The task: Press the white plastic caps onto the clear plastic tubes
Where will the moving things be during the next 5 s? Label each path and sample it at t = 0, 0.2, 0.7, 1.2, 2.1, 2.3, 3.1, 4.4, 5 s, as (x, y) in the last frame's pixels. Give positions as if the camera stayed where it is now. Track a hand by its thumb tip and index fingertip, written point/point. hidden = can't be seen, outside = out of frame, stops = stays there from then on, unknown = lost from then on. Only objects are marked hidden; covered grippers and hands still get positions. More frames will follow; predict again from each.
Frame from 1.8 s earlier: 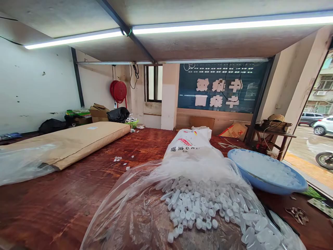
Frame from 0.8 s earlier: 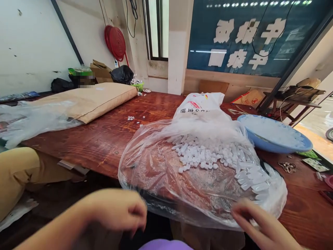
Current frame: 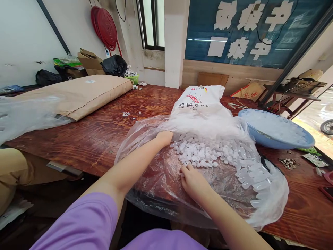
bunch of clear plastic tubes with white caps: hidden hidden (189, 187) (186, 201) (184, 196) hidden hidden (175, 181) (174, 188)
left hand: (174, 140)/(172, 137) (173, 140)/(171, 136) (186, 197)/(187, 196) (184, 213)/(184, 214) (182, 207)/(176, 211) (180, 201)/(181, 208) (172, 143)/(174, 144) (186, 189)/(187, 192) (168, 189)/(178, 186)
right hand: (184, 175)/(179, 173) (186, 182)/(178, 176) (195, 190)/(190, 182) (195, 208)/(185, 201) (182, 204)/(185, 194) (181, 192)/(186, 203) (197, 165)/(197, 163) (190, 194)/(187, 191) (181, 172)/(183, 190)

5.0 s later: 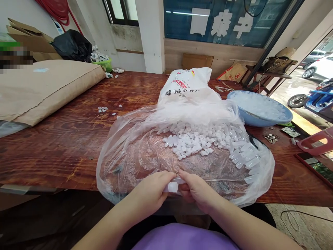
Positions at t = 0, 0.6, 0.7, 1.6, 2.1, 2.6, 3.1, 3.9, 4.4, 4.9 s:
bunch of clear plastic tubes with white caps: (172, 187) (170, 139) (169, 140) (182, 179) (180, 187) (170, 126) (172, 125) (171, 166) (163, 165) (173, 169)
left hand: (166, 189)/(177, 183) (167, 142)/(167, 142) (164, 143)/(165, 142) (188, 185)/(186, 185) (174, 189)/(187, 182) (170, 130)/(168, 127) (173, 132)/(173, 127) (192, 164)/(184, 163) (185, 163)/(178, 162) (186, 177)/(186, 172)
right hand: (178, 169)/(183, 188) (183, 162)/(183, 160) (184, 164)/(183, 161) (197, 184)/(193, 187) (192, 178)/(190, 184) (203, 154)/(202, 151) (210, 166)/(206, 162) (206, 168)/(196, 177) (191, 174)/(190, 174) (188, 209)/(187, 164)

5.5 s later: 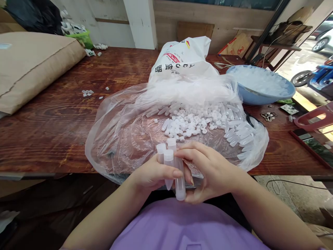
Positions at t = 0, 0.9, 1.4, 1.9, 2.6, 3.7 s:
bunch of clear plastic tubes with white caps: (168, 158) (158, 107) (144, 121) (157, 160) (170, 172) (175, 117)
left hand: (183, 176)/(187, 179) (156, 112)/(156, 109) (140, 124)/(144, 121) (163, 163)/(167, 155) (169, 168)/(175, 161) (176, 118)/(172, 119)
right hand: (180, 194)/(173, 158) (172, 147)/(167, 145) (179, 153)/(174, 148) (181, 156)/(172, 152) (183, 166)/(179, 161) (187, 146)/(182, 142)

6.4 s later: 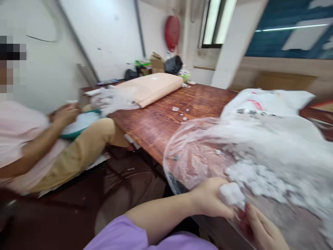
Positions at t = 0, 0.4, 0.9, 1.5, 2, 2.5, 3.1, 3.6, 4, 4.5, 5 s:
bunch of clear plastic tubes with white caps: (233, 196) (229, 207) (233, 184) (223, 141) (216, 152) (213, 160) hidden hidden hidden hidden hidden
clear plastic tube: hidden hidden hidden hidden hidden hidden hidden hidden hidden (232, 180) (236, 215)
white plastic cap: hidden hidden hidden hidden hidden (297, 227) outside outside (276, 239) (263, 216) (250, 220)
left hand: (234, 214)/(232, 205) (229, 214)/(236, 211) (230, 192)/(239, 189) (226, 150)/(226, 146) (212, 156)/(210, 152) (209, 166)/(210, 162) outside outside (225, 159)/(233, 161) (228, 179)/(228, 179) (232, 222)/(229, 225)

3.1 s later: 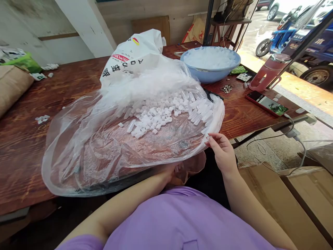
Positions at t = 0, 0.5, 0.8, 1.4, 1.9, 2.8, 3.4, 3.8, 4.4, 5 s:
clear plastic tube: hidden hidden hidden (130, 140) (131, 166) (127, 162) (134, 160) (132, 160) (128, 156) (129, 160)
white plastic cap: (207, 138) (193, 140) (165, 148) (147, 146) (126, 163) (135, 159) (133, 157) (128, 157) (127, 146) (129, 150)
left hand: (187, 163)/(187, 165) (171, 189)/(178, 181) (117, 130)/(130, 125) (124, 144)/(129, 143) (128, 174)/(127, 179) (122, 175)/(124, 178) (127, 164)/(132, 168) (127, 165)/(133, 168) (129, 151)/(140, 157) (130, 154)/(141, 160)
right hand: (209, 138)/(208, 135) (191, 143)/(191, 137) (166, 151)/(162, 148) (149, 151)/(145, 146) (137, 163)/(123, 167) (130, 159)/(137, 160) (129, 153)/(136, 165) (128, 157)/(128, 157) (132, 169)/(125, 140) (130, 175)/(122, 150)

